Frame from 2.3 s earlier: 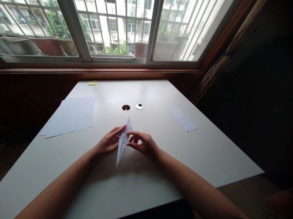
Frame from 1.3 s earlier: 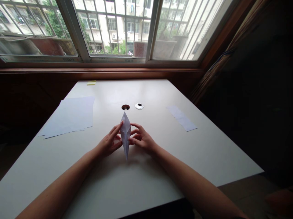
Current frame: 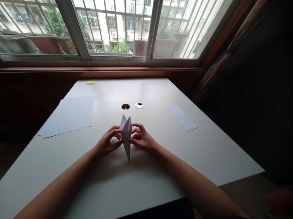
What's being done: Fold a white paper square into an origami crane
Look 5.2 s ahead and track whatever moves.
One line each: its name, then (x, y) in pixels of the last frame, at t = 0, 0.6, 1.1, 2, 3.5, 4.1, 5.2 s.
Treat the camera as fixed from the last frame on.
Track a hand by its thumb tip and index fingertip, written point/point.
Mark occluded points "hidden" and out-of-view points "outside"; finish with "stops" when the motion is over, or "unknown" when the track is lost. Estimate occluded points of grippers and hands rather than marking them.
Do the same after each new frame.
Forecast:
partly folded white paper crane: (126, 135) (126, 144) (126, 142) (127, 142) (131, 134) (132, 137) (126, 131)
left hand: (123, 141)/(126, 132) (123, 139)/(123, 139) (123, 139)/(124, 140) (122, 140)/(122, 140) (124, 149)/(132, 146) (126, 152)/(133, 148) (124, 136)/(118, 125)
right hand: (130, 142)/(131, 126) (129, 141)/(130, 137) (130, 139)/(130, 138) (132, 140)/(130, 138) (135, 131)/(138, 132) (137, 132)/(139, 132) (130, 135)/(133, 130)

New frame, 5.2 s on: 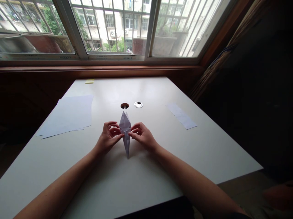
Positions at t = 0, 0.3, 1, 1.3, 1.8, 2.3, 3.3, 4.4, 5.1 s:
partly folded white paper crane: (125, 130) (125, 130) (119, 129) (118, 128) stops
left hand: (123, 136)/(117, 124) (123, 134)/(119, 130) (122, 135)/(122, 131) (121, 134)/(121, 130) (121, 133)/(122, 131) (121, 133)/(122, 131) (122, 136)/(122, 129) (122, 134)/(116, 122) (121, 133)/(113, 118)
right hand: (129, 134)/(132, 130) (129, 135)/(132, 130) (132, 135)/(131, 134) (131, 135)/(129, 132) (131, 134)/(130, 131) (128, 137)/(128, 135) (127, 140)/(128, 135) (130, 137)/(126, 134) (129, 136)/(128, 132)

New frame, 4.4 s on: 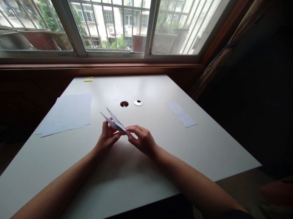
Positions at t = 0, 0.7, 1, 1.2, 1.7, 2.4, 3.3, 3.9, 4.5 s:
partly folded white paper crane: (118, 125) (118, 124) (119, 123) (120, 124) (122, 125) (121, 125) (121, 127) (125, 126) (126, 126)
left hand: (122, 133)/(115, 121) (121, 131)/(112, 116) (119, 129)/(110, 125) (120, 130)/(118, 128) (124, 136)/(122, 131) (123, 135)/(122, 130) (124, 137)/(126, 132) (124, 136)/(124, 132) (124, 134)/(124, 130)
right hand: (129, 135)/(125, 132) (128, 134)/(128, 131) (128, 133)/(128, 130) (127, 135)/(125, 133) (125, 136)/(125, 131) (127, 136)/(126, 133) (127, 136)/(128, 132) (129, 132)/(131, 129) (129, 131)/(130, 130)

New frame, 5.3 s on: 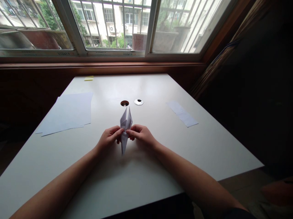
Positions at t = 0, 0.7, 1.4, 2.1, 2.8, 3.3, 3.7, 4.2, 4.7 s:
partly folded white paper crane: (125, 127) (125, 127) (127, 125) (130, 123) (136, 121) (128, 123) (131, 122) (130, 123) (128, 126)
left hand: (123, 130)/(123, 136) (124, 130)/(125, 134) (124, 131)/(123, 132) (126, 133)/(123, 125) (122, 133)/(122, 131) (126, 135)/(126, 132) (125, 137)/(130, 132) stops
right hand: (128, 132)/(131, 135) (128, 130)/(129, 133) (130, 129)/(128, 130) (132, 127)/(132, 127) (131, 129)/(130, 126) (131, 129)/(131, 129) (133, 126)/(134, 127) (133, 127)/(134, 127) (131, 132)/(131, 130)

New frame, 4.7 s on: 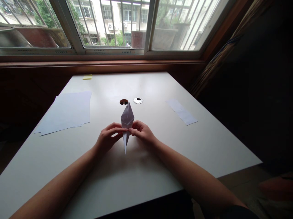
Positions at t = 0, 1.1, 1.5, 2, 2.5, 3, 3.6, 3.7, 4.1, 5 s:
partly folded white paper crane: (127, 124) (128, 127) (128, 128) (127, 128) (127, 128) (128, 128) (126, 130) (126, 130) (126, 130) (127, 127)
left hand: (124, 135)/(128, 131) (123, 133)/(124, 132) (123, 132)/(123, 131) (123, 132)/(122, 131) (123, 130)/(119, 130) (123, 131)/(120, 127) (122, 130)/(120, 126) stops
right hand: (130, 130)/(130, 128) (128, 132)/(127, 128) (127, 134)/(126, 129) (127, 133)/(127, 129) (125, 135)/(125, 131) (127, 134)/(125, 130) (125, 137)/(123, 132) (125, 137)/(123, 132) (125, 136)/(123, 132) (128, 131)/(130, 131)

